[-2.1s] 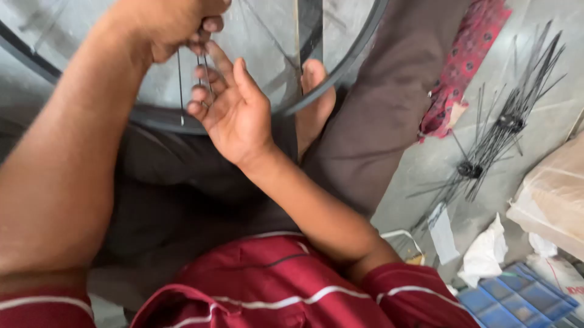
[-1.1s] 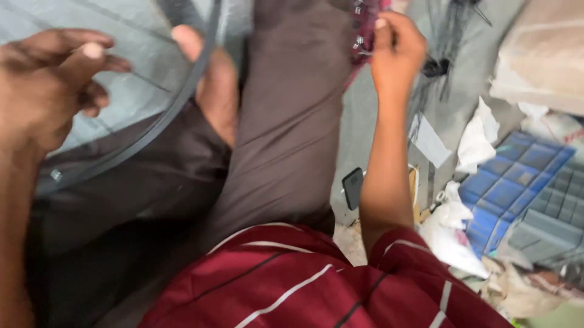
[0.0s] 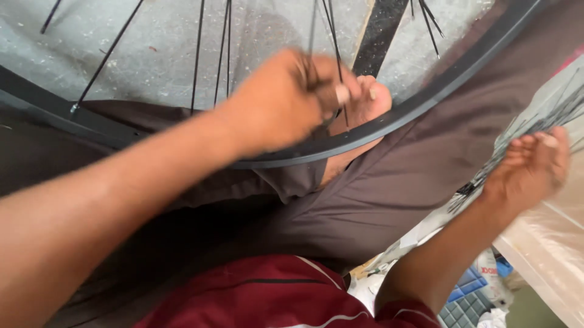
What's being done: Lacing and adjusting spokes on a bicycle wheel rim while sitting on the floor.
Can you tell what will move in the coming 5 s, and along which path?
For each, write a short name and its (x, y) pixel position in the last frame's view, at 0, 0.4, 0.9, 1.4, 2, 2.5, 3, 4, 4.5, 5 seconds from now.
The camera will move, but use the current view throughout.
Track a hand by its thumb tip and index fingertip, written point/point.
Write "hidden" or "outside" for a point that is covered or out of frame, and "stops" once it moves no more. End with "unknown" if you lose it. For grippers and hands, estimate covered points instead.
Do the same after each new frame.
black bicycle wheel with spokes: (237, 55) (210, 38) (200, 33) (201, 27) (205, 27) outside outside outside outside outside
left hand: (343, 100)/(344, 105) (334, 92)/(327, 104) (331, 90)/(325, 100) (328, 88)/(319, 101) (331, 88)/(321, 101) (340, 111)/(327, 107) (322, 115)/(308, 120) (339, 118)/(329, 125) (335, 106)/(322, 113) (307, 100)/(295, 110)
right hand: (540, 135)/(554, 126) (334, 143)/(340, 136) (339, 117)/(356, 119) (334, 114)/(350, 114) (340, 112)/(358, 111) (347, 150)/(368, 140) (474, 139)/(478, 139) (500, 146)/(502, 145) (330, 162)/(336, 118) (385, 112)/(393, 84)

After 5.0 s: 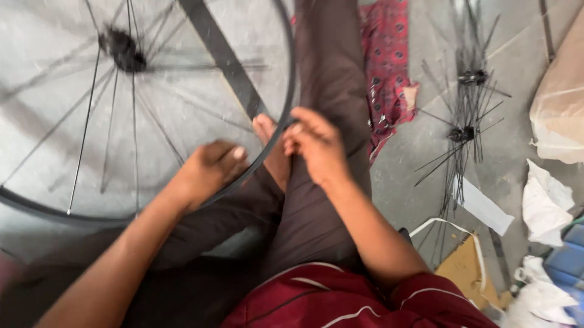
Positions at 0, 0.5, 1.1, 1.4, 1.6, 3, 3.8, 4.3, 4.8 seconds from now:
black bicycle wheel with spokes: (125, 64) (184, 125) (194, 129) (193, 128) (196, 129) (193, 126) (147, 45) (149, 45) (140, 44)
left hand: (240, 149)/(245, 158) (260, 118)/(258, 127) (256, 116)/(256, 114) (252, 116)/(254, 113) (252, 117)/(252, 114) (257, 117)/(256, 121) (264, 133)/(258, 135) (265, 134)/(258, 137) (253, 142)/(251, 140)
right hand: (294, 130)/(290, 115) (276, 167)/(271, 163) (275, 164)/(271, 161) (275, 159)/(272, 155) (275, 152)/(271, 150) (272, 140)/(281, 132) (270, 145)/(268, 141) (266, 147)/(265, 144) (260, 150)/(258, 145)

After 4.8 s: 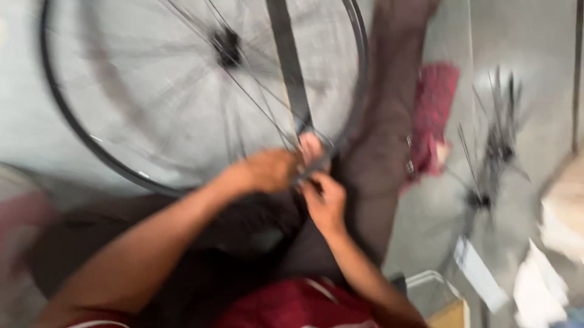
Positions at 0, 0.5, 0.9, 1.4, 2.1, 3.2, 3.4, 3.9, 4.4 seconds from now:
black bicycle wheel with spokes: (219, 59) (212, 87) (215, 94) (233, 98) (242, 129) (249, 140) (246, 137) stops
left hand: (298, 174)/(294, 171) (290, 170)/(284, 170) (277, 118)/(272, 116) (256, 94)/(264, 101) (286, 112)/(284, 112) (305, 126)/(313, 131) (314, 133)/(318, 139) (306, 125)/(309, 134) (305, 126)/(310, 133)
right hand: (303, 183)/(302, 178) (323, 166)/(324, 149) (277, 193)/(278, 183) (323, 104)/(318, 97) (307, 140)/(306, 142) (419, 137)/(413, 132) (424, 138)/(420, 133) (378, 146)/(380, 141) (328, 151)/(335, 150)

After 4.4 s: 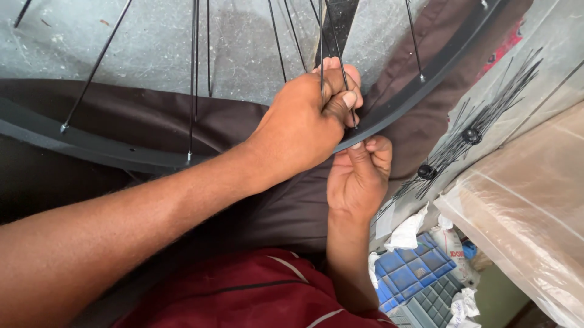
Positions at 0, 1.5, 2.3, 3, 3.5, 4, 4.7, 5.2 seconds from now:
black bicycle wheel with spokes: (228, 64) (300, 35) outside outside outside outside outside outside
left hand: (352, 96)/(353, 110) (374, 130)/(368, 117) (367, 124)/(360, 104) (343, 117)/(337, 114) (317, 138)/(308, 114) (316, 122)/(294, 81) (327, 101)/(319, 98) (333, 83)/(322, 80)
right hand: (355, 141)/(369, 145) (370, 148)/(376, 146) (359, 146)/(385, 139) (417, 102)/(417, 102) unknown

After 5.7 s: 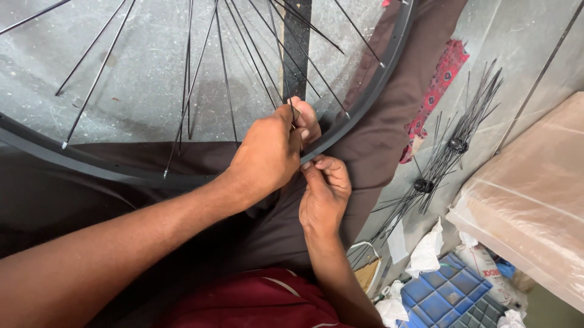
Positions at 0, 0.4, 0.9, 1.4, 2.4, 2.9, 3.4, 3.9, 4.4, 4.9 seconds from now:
black bicycle wheel with spokes: (196, 73) (194, 72) (193, 69) (191, 69) outside outside outside (181, 22) (175, 47) (177, 60)
left hand: (301, 130)/(295, 128) (297, 128)/(291, 126) (297, 127)/(291, 124) (299, 125)/(289, 124) (304, 140)/(282, 119) (298, 148)/(282, 120) (295, 148)/(281, 117) (295, 143)/(283, 117) (296, 129)/(293, 99) (300, 131)/(293, 103)
right hand: (307, 165)/(317, 165) (304, 163)/(312, 163) (303, 162)/(310, 161) (299, 156)/(300, 148) (296, 162)/(298, 160) (293, 166)/(292, 165) (289, 167)/(289, 169) (295, 166)/(298, 160) (292, 145)/(294, 148) (309, 151)/(338, 141)

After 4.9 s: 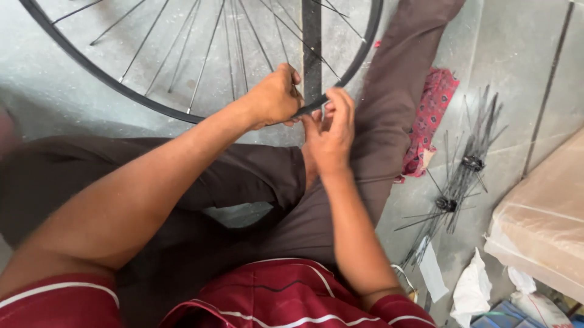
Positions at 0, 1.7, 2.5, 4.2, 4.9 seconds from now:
black bicycle wheel with spokes: (214, 41) (231, 32) (229, 39) (240, 62) (233, 3)
left hand: (304, 100)/(299, 82) (310, 88)/(301, 72) (303, 87)/(299, 76) (309, 114)/(296, 95) (322, 142)/(330, 129)

